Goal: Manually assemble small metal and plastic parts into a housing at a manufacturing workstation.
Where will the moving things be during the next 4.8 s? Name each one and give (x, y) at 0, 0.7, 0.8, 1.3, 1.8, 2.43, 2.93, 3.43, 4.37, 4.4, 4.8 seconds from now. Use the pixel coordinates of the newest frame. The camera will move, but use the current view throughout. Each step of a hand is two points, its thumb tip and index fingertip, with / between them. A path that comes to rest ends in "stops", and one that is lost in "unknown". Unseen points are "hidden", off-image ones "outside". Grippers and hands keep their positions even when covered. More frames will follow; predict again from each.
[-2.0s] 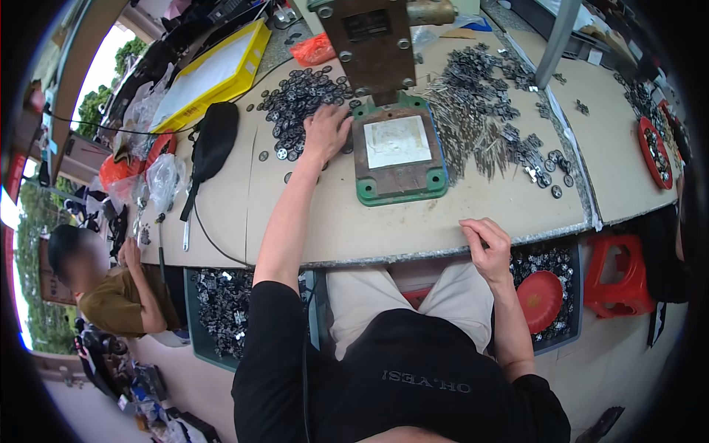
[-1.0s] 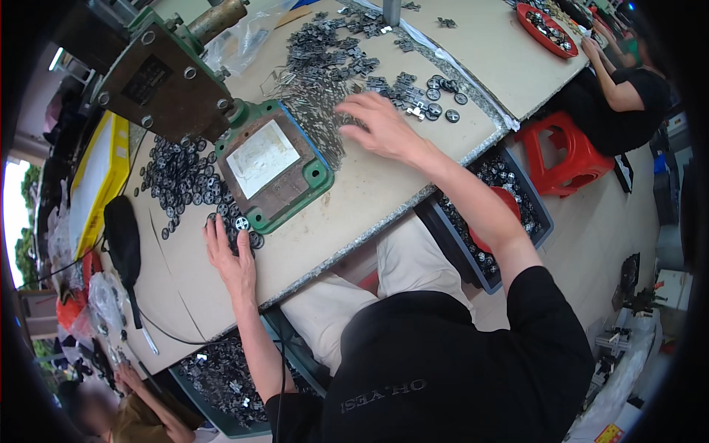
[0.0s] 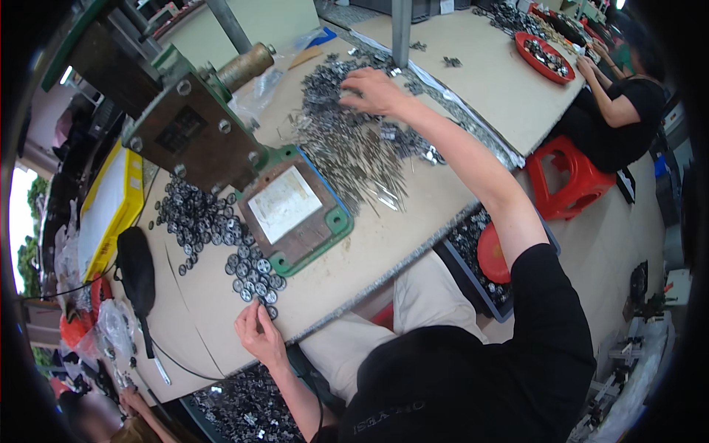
small bunch of black toy wheels: (254, 277) (254, 277) (254, 277) (254, 277) (254, 277) (254, 277) (254, 277) (245, 270) (405, 200) (406, 195) (392, 193)
pile of grey gearbox housings: (338, 91) (397, 142) (405, 139) (397, 137) (401, 130) stops
left hand: (261, 309)/(256, 301) (258, 318)/(255, 313) (261, 315)/(258, 310) (256, 319)/(253, 315) (259, 319)/(256, 313) (272, 317)/(253, 302) (276, 302)/(228, 283) (231, 239)/(244, 234) (393, 184)/(389, 180) (394, 174)/(389, 171) (360, 193)/(355, 182)
right hand: (343, 101)/(344, 86) (342, 112)/(346, 110) (333, 84)/(334, 77) (371, 96)/(366, 88) (435, 61)/(440, 57) (322, 139)/(313, 119) (322, 266)/(307, 244) (246, 298)/(242, 259) (411, 213)/(398, 196) (410, 205)/(398, 186) (413, 198)/(412, 179)

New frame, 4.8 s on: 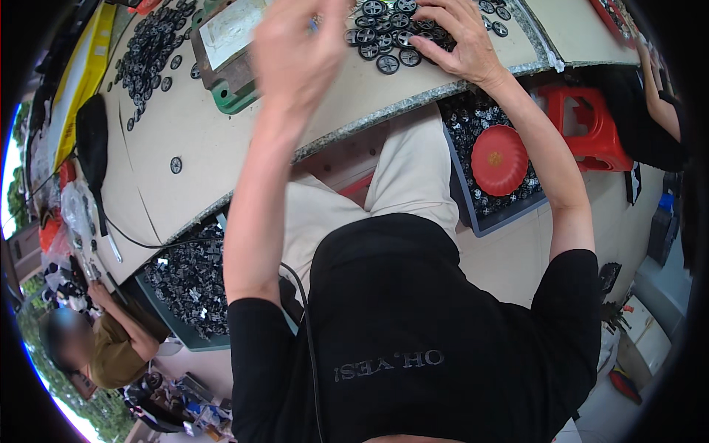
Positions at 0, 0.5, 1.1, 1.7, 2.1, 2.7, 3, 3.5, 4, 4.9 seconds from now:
small bunch of black toy wheels: (393, 31) (404, 38) (424, 26) stops
large pile of black toy wheels: (153, 50) (153, 50) (153, 50) (166, 56) (195, 50) (230, 82) (218, 77) (197, 86) (183, 96) (173, 107)
left hand: outside (269, 139)/(256, 126) (205, 150)/(186, 143) (127, 76)/(115, 82) (143, 58)/(142, 49) (151, 32)/(144, 29) (158, 53)/(163, 39) (150, 135)/(141, 126) (209, 164)/(161, 140) (186, 185)/(174, 177)
right hand: (420, 39)/(424, 15) (364, 67)/(359, 44) (348, 87)/(346, 77) (138, 41)/(143, 33) (147, 46)/(149, 42) (182, 5)/outside (185, 24)/(187, 23) outside (160, 40)/(169, 31) (198, 103)/(182, 88)

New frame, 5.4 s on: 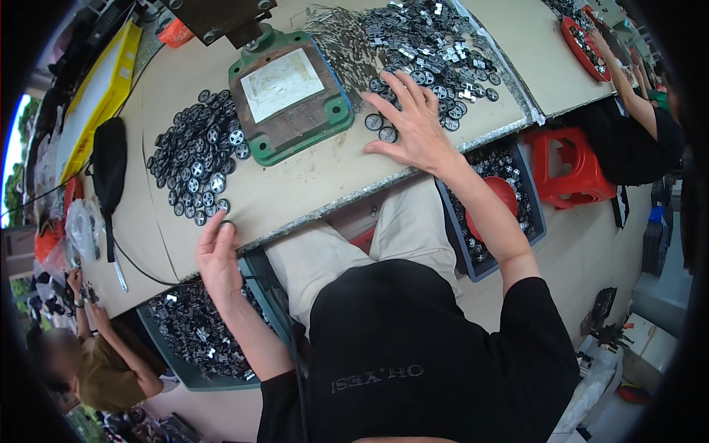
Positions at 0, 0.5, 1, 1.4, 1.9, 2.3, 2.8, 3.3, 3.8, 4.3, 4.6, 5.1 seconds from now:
small bunch of black toy wheels: (412, 102) (452, 88) (437, 93) stops
black toy wheel with silver spokes: (226, 227) (289, 195) (320, 183) (312, 186) (313, 185) (322, 188) (329, 186) (333, 181) (330, 178) (331, 176) (326, 177) (324, 182)
thin metal axle: hidden hidden hidden hidden (354, 108) (324, 185) (333, 185) (345, 175) (339, 171) (341, 163) stops
grey gearbox housing: hidden hidden hidden hidden hidden hidden hidden hidden (396, 51) (366, 85) (355, 133) (352, 140)
left hand: (227, 226)/(223, 214) (281, 193)/(286, 174) (311, 186)/(319, 164) (305, 194)/(311, 169) (298, 181)/(323, 163) (306, 182)/(329, 165) (315, 185)/(335, 165) (318, 181)/(336, 161) (318, 179)/(330, 159) (322, 180)/(328, 158) (323, 182)/(324, 158) (323, 186)/(321, 164)
right hand: (370, 144)/(370, 99) (412, 101)/(412, 88) (386, 91)/(386, 89) (386, 90)/(385, 87) (364, 111)/(361, 103) (332, 175)/(326, 170) (341, 181)/(338, 174) (363, 145)/(352, 129) (389, 51)/(394, 45) (381, 74)/(373, 69) (372, 134)/(363, 118) (366, 148)/(361, 129)

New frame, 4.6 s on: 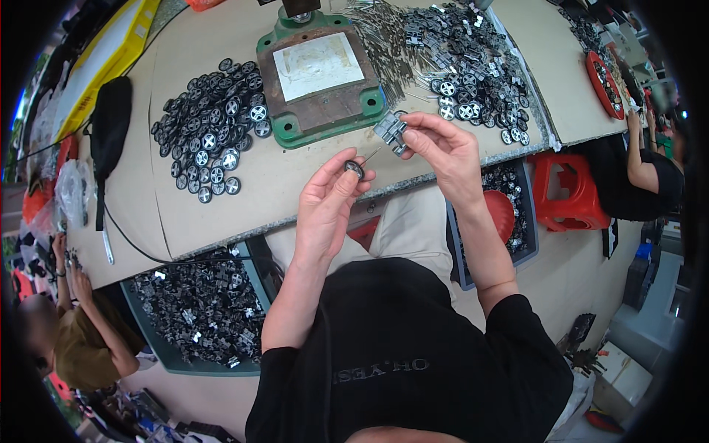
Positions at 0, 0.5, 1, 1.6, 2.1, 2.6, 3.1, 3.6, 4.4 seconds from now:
black toy wheel with silver spokes: (353, 169) (350, 174) (356, 179) (348, 177) (347, 178) (355, 174) (354, 181) (356, 179) (356, 188)
thin metal axle: (368, 158) (366, 160) (373, 167) (368, 167) (366, 168) (369, 169) (369, 166) (376, 164) (378, 177)
grey gearbox housing: (392, 131) (387, 137) (391, 144) (388, 145) (383, 148) (370, 168) (364, 169) (367, 168) (373, 178)
black toy wheel with silver spokes: (400, 115) (400, 115) (400, 115) (400, 115) (400, 115) (400, 115) (404, 123) (388, 150) (396, 171)
left hand: (351, 174)/(352, 149) (350, 179)/(348, 155) (354, 182)/(356, 160) (355, 183)/(348, 158) (353, 184)/(347, 159) (356, 182)/(356, 159) (344, 178)/(358, 166) (357, 180)/(358, 159) (357, 185)/(366, 169)
right hand: (410, 135)/(402, 117) (401, 147)/(399, 127) (405, 149)/(403, 127) (396, 153)/(385, 129) (391, 161)/(386, 132) (382, 178)/(375, 153) (405, 129)/(404, 113) (396, 160)/(386, 145) (396, 180)/(386, 155)

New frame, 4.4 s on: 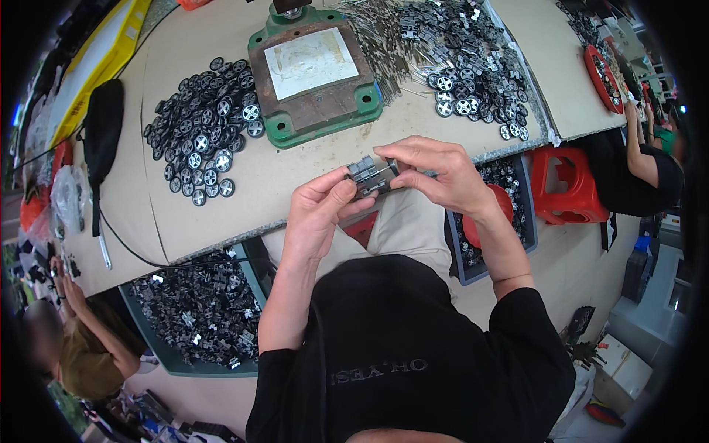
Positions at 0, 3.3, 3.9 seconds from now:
black toy wheel with silver spokes: (352, 186) (177, 248) hidden
grey gearbox housing: (369, 176) (180, 243) hidden
left hand: (353, 183)/(362, 167) (188, 253)/(175, 232) (238, 193)/(227, 179)

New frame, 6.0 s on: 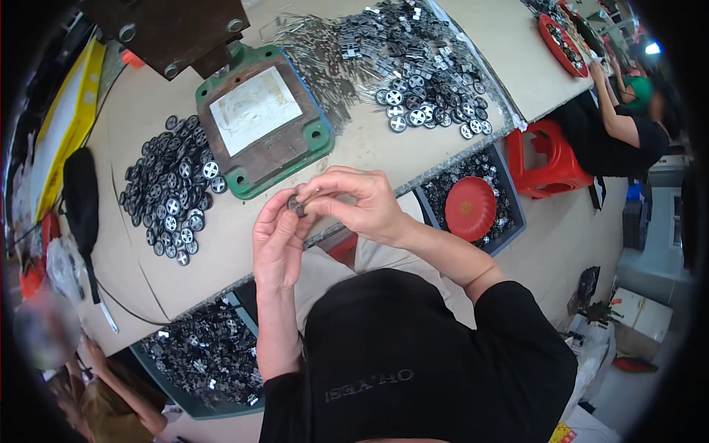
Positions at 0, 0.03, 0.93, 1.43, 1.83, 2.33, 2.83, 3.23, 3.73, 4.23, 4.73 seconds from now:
black toy wheel with silver spokes: (296, 205) (298, 204) (302, 198) (307, 197) (307, 198) (307, 201) (316, 198) (307, 204) (310, 204) (315, 205) (316, 203)
thin metal axle: (305, 202) (307, 200) (312, 187) (323, 181) (324, 183) (322, 190) (328, 188) (318, 190) (323, 190) (337, 185) (339, 183)
grey gearbox housing: hidden hidden (355, 43) (341, 152) (341, 158) (339, 165) (328, 187) (317, 190) (321, 192) (325, 192) (327, 192)
black toy wheel with silver spokes: hidden hidden hidden hidden hidden hidden hidden (407, 121) (370, 139) (343, 177) (346, 176)
left hand: (288, 215)/(288, 191) (286, 213)/(289, 190) (292, 204)/(296, 181) (304, 204)/(299, 179) (307, 205)/(301, 182) (314, 211)/(300, 188) (316, 208)/(308, 186) (300, 208)/(300, 186) (303, 206)/(306, 185) (310, 207)/(312, 188) (314, 206)/(314, 186)
right hand: (318, 200)/(310, 189) (320, 198)/(311, 185) (344, 51)/(363, 35) (350, 163)/(343, 140) (346, 172)/(341, 142) (346, 178)/(340, 154) (336, 201)/(328, 181) (405, 128)/(405, 113) (379, 147)/(371, 128) (354, 183)/(333, 163) (356, 182)/(334, 162)

